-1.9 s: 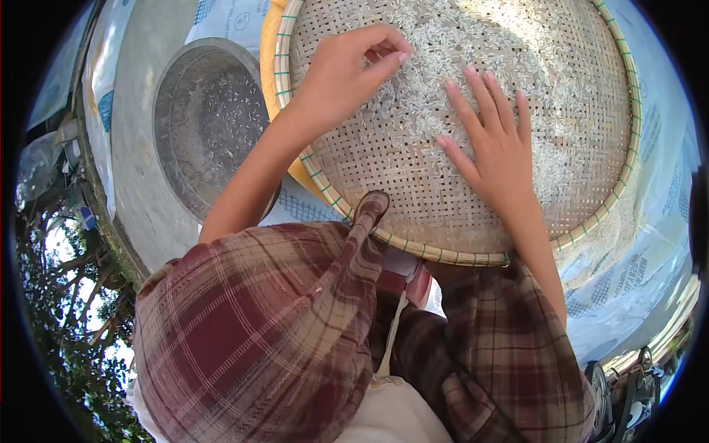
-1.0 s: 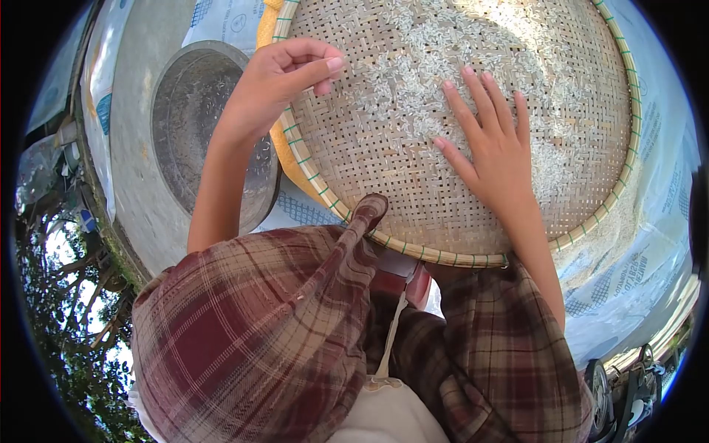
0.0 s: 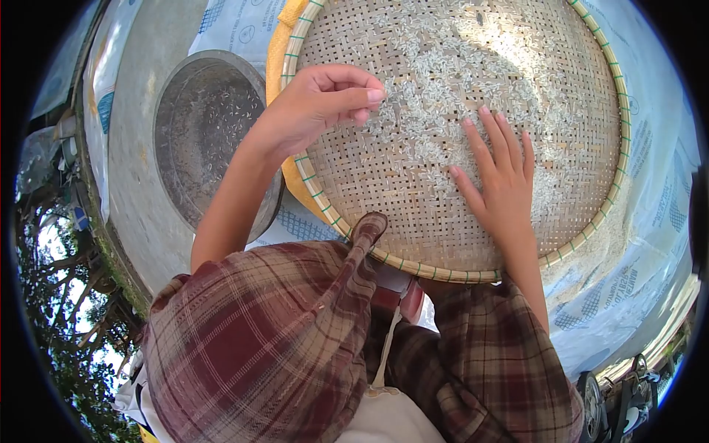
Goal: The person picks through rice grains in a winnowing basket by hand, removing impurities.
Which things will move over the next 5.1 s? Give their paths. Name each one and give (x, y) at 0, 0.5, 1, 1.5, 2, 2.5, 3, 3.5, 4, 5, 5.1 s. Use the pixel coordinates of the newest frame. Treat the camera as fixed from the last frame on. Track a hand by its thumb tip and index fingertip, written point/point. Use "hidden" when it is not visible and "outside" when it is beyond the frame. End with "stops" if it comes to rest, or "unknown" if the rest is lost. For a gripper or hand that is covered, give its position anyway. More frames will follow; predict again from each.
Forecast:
left hand: (379, 94)/(381, 95) (222, 114)/(214, 103) (432, 44)/(426, 5) (433, 18)/(430, 18) (507, 38)/(506, 32) (451, 136)/(467, 123) (430, 105)/(448, 93) (527, 133)/(529, 126) (528, 129)/(528, 124) (538, 105)/(530, 105) (540, 104)/(530, 104)
right hand: (459, 167)/(470, 122) (464, 167)/(474, 124) (515, 108)/(546, 71) (532, 161)/(537, 112) (539, 83)/(541, 69) (536, 144)/(545, 123) (538, 163)/(546, 143) (544, 155)/(549, 134) (563, 158)/(566, 143) (562, 174)/(564, 166) (561, 174)/(564, 168)

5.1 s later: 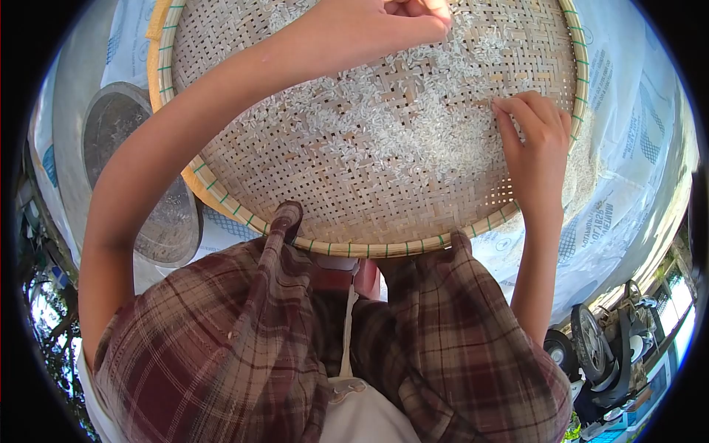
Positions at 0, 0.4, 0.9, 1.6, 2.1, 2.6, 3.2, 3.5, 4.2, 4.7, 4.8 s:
left hand: (446, 28)/(434, 32) (431, 6)/(430, 17) (428, 60)/(450, 79) (386, 21)/(440, 78) (114, 67)/(120, 84) (126, 70)/(109, 58) (293, 124)/(300, 112) (298, 123)/(302, 115) (299, 122)/(300, 114) (304, 120)/(301, 110) (297, 119)/(298, 108)
right hand: (501, 112)/(503, 105) (500, 106)/(504, 105) (449, 91)/(454, 75) (438, 117)/(429, 93) (522, 98)/(538, 72) (485, 103)/(504, 67) (390, 157)/(393, 105) (348, 177)/(331, 129) (352, 168)/(342, 113) (338, 175)/(323, 118) (338, 174)/(324, 117)

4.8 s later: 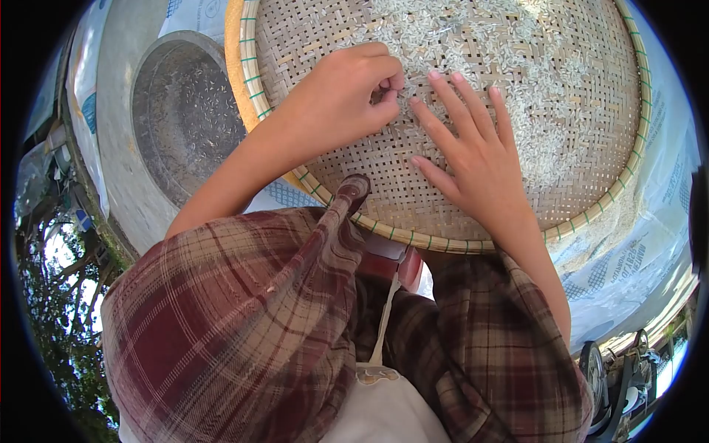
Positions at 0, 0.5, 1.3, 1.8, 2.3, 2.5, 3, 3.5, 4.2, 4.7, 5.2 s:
round woven bamboo winnowing basket: (445, 78) (445, 78) (445, 78) (456, 63) (468, 56) (415, 32) (452, 49) (442, 42) (452, 46) (448, 52) (451, 53)
left hand: (390, 96)/(393, 85) (390, 105)/(395, 97) (160, 50)/(150, 38) (205, 39)/(216, 56) (258, 45)/(241, 39) (196, 27)/(185, 28) (215, 14)/(205, 15) (227, 15)/(218, 16) (249, 35)/(239, 35) unknown
right hand: (419, 159)/(418, 100) (425, 159)/(419, 97) (512, 159)/(529, 113) (605, 175)/(588, 179) (609, 185)/(595, 180) (576, 154)/(563, 141) (613, 183)/(600, 177) (599, 187)/(590, 187) (597, 186)/(592, 185) (593, 178)/(597, 177) (598, 184)/(607, 187)

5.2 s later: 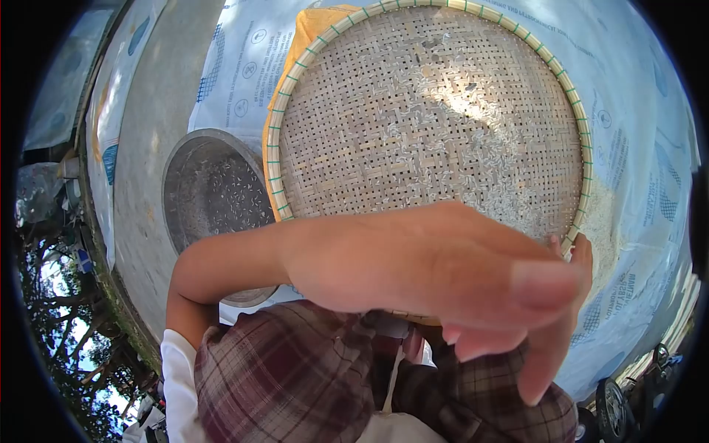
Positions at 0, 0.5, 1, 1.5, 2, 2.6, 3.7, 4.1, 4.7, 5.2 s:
left hand: (524, 341)/(518, 380) (460, 107)/(462, 99) (457, 100)/(459, 96) (451, 106)/(447, 103) (453, 99)/(454, 99) (492, 121)/(482, 115) (259, 167)/(249, 167) (435, 183)/(437, 141) (462, 195)/(470, 179) (466, 148)/(469, 128)
right hand: (556, 243)/(568, 242) (496, 119)/(495, 105) (493, 121)/(487, 111) (492, 119)/(488, 113) (507, 114)/(509, 106) (508, 149)/(510, 129) (487, 206)/(499, 172) (541, 199)/(559, 176) (552, 217)/(579, 200) (547, 220)/(567, 204)

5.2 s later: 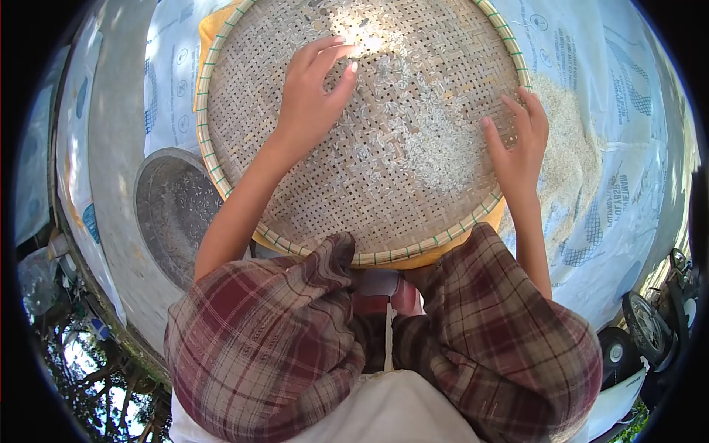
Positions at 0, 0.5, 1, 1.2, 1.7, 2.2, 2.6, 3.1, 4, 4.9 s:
round woven bamboo winnowing basket: (364, 114) (364, 110) (379, 100) (368, 104) (372, 99) (355, 99) (343, 100) (376, 100) (381, 109) (398, 84)
left hand: (360, 76)/(357, 57) (211, 164)/(204, 167) (225, 154)/(212, 151) (215, 150)/(204, 143) (208, 158)/(192, 149) (195, 153)/(183, 145) (203, 157)/(190, 145) (211, 159)/(191, 145) (232, 156)/(218, 146) (249, 160)/(240, 145)
right hand: (486, 122)/(501, 97) (508, 146)/(514, 145) (535, 153)/(533, 137) (521, 152)/(519, 142) (549, 133)/(545, 128) (517, 153)/(515, 143) (501, 158)/(503, 138) (543, 145)/(543, 130) (530, 151)/(530, 140) (542, 156)/(531, 142)

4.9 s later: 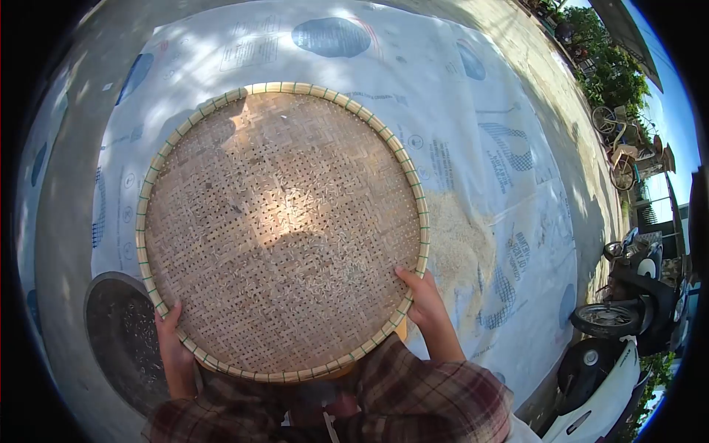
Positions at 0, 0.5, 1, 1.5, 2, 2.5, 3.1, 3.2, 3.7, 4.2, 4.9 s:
round woven bamboo winnowing basket: (282, 231) (270, 238) (274, 229) (248, 250) (272, 245) (249, 253) (267, 253) (249, 257) (262, 262) (243, 259) (239, 258)
left hand: (174, 302)/(167, 288) (166, 303)/(157, 292) (164, 301)/(159, 293) (160, 302)/(156, 296) (181, 304)/(175, 298) (159, 302)/(152, 296) (169, 302)/(162, 300) (163, 299)/(158, 297) (176, 304)/(171, 303) (159, 297)/(155, 297) (156, 299)/(152, 300)
right hand: (394, 268)/(389, 258) (384, 267)/(381, 260) (391, 258)/(391, 243) (377, 281)/(382, 263) (405, 254)/(405, 239) (368, 283)/(376, 261) (410, 263)/(411, 247) (379, 282)/(386, 259) (401, 267)/(409, 252) (371, 289)/(380, 265) (363, 277)/(366, 266)

